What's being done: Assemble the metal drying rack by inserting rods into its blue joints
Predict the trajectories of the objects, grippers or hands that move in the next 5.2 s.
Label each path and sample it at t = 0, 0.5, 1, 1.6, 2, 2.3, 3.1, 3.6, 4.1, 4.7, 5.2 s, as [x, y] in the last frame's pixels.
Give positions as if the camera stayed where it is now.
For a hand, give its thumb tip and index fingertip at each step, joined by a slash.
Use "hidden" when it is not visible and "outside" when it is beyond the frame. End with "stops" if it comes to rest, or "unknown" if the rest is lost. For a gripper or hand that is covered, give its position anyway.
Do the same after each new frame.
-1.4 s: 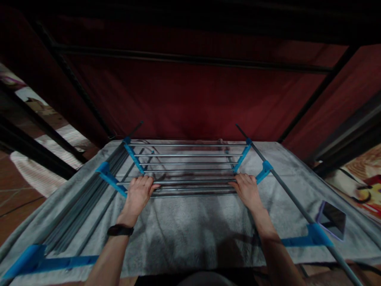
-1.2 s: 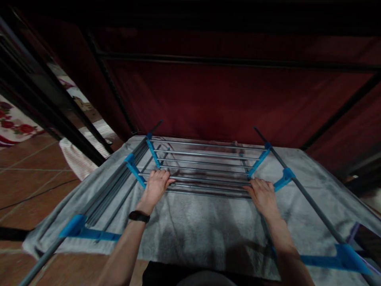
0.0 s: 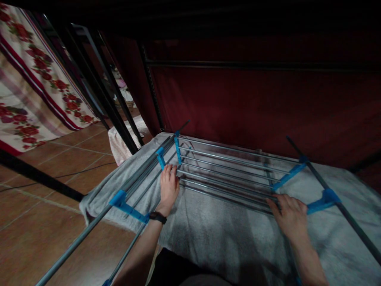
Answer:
left hand: [176, 179]/[177, 167] [176, 179]/[177, 167] [177, 179]/[177, 167] [177, 179]/[177, 167] [173, 180]/[179, 168] [179, 179]/[186, 171] [193, 177]/[189, 177] [194, 179]/[191, 174] [194, 178]/[192, 172] [195, 179]/[192, 177] [204, 178]/[203, 173]
right hand: [268, 202]/[272, 198] [269, 201]/[272, 194] [251, 216]/[245, 209] [235, 221]/[229, 212] stops

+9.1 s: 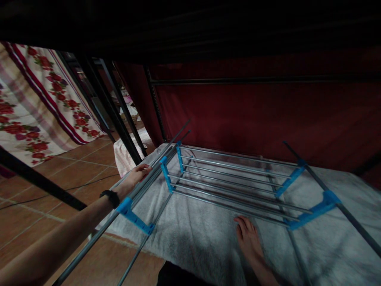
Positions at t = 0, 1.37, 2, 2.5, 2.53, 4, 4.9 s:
thin metal rod: hidden [162, 155] [175, 147] [197, 143] [198, 142] [216, 217] [217, 224]
right hand: [240, 228]/[234, 221] [239, 228]/[234, 221] [240, 227]/[234, 220] [240, 227]/[234, 219] [240, 227]/[234, 219] [240, 228]/[235, 222] [229, 239]/[225, 239]

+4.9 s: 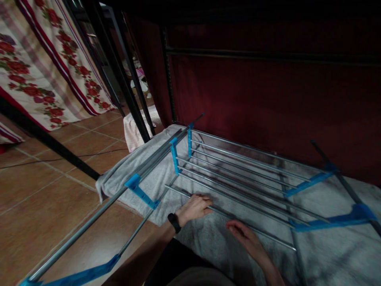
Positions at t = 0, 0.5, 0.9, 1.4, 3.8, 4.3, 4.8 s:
metal drying rack with blue joints: [231, 180] [231, 180] [231, 180] [231, 180] [233, 173] [235, 169] [235, 168]
thin metal rod: [219, 211] [222, 213] [223, 212] [224, 212] [231, 205] stops
left hand: [212, 212]/[211, 209] [214, 215]/[212, 212] [214, 211]/[215, 208] [212, 209]/[214, 206] [184, 163]/[182, 163] [188, 158]/[187, 159] [187, 160]/[187, 158]
right hand: [231, 228]/[226, 227] [234, 226]/[229, 217] [236, 224]/[233, 218] [236, 223]/[233, 218] [302, 214]/[300, 214] [299, 203]/[297, 205] [294, 210]/[306, 209]

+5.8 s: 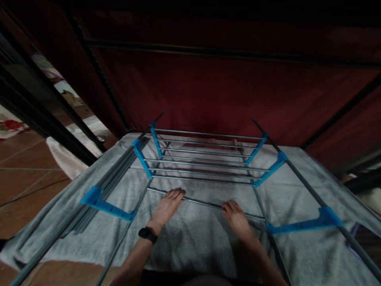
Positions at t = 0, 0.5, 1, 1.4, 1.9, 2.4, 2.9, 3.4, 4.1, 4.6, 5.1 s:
thin metal rod: [203, 203] [201, 195] [199, 195] [201, 195] [201, 196] [201, 199] [197, 197] [187, 195] [187, 195] [190, 195] [194, 190]
left hand: [177, 201]/[186, 195] [173, 197]/[185, 191] [177, 198]/[186, 193] [192, 200]/[198, 195] [195, 201]/[201, 197] [198, 203]/[202, 200] [195, 202]/[200, 199] [195, 199]/[198, 196] [197, 199]/[200, 194] [202, 198]/[204, 192] [207, 193]/[209, 188]
right hand: [224, 211]/[221, 210] [223, 205]/[219, 202] [224, 202]/[221, 198] [225, 203]/[221, 199] [224, 204]/[223, 200] [224, 204]/[225, 201] [229, 202]/[229, 197] [238, 200]/[236, 194] [243, 199]/[243, 191] [254, 192]/[255, 188] [264, 183]/[263, 181]

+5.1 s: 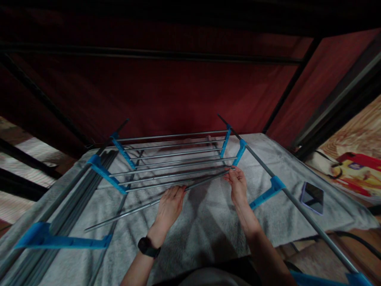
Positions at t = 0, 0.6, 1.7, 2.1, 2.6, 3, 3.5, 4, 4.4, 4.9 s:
thin metal rod: [167, 195] [164, 190] [169, 202] [170, 201] [170, 202] [170, 202] [166, 205] stops
left hand: [184, 193]/[187, 188] [185, 186]/[189, 180] [182, 204]/[190, 197] [183, 205]/[190, 198] [184, 204]/[189, 198] [183, 205]/[188, 198] [185, 203]/[187, 198] [184, 203]/[186, 199] [188, 199]/[190, 195] [188, 201]/[189, 198]
right hand: [231, 170]/[232, 169] [232, 167]/[233, 164] [224, 188]/[224, 187] [222, 191]/[222, 188] [222, 193]/[221, 189] [222, 194]/[220, 189] [219, 194]/[217, 189] [220, 192]/[217, 188] [222, 186]/[221, 184] [221, 188]/[220, 187]

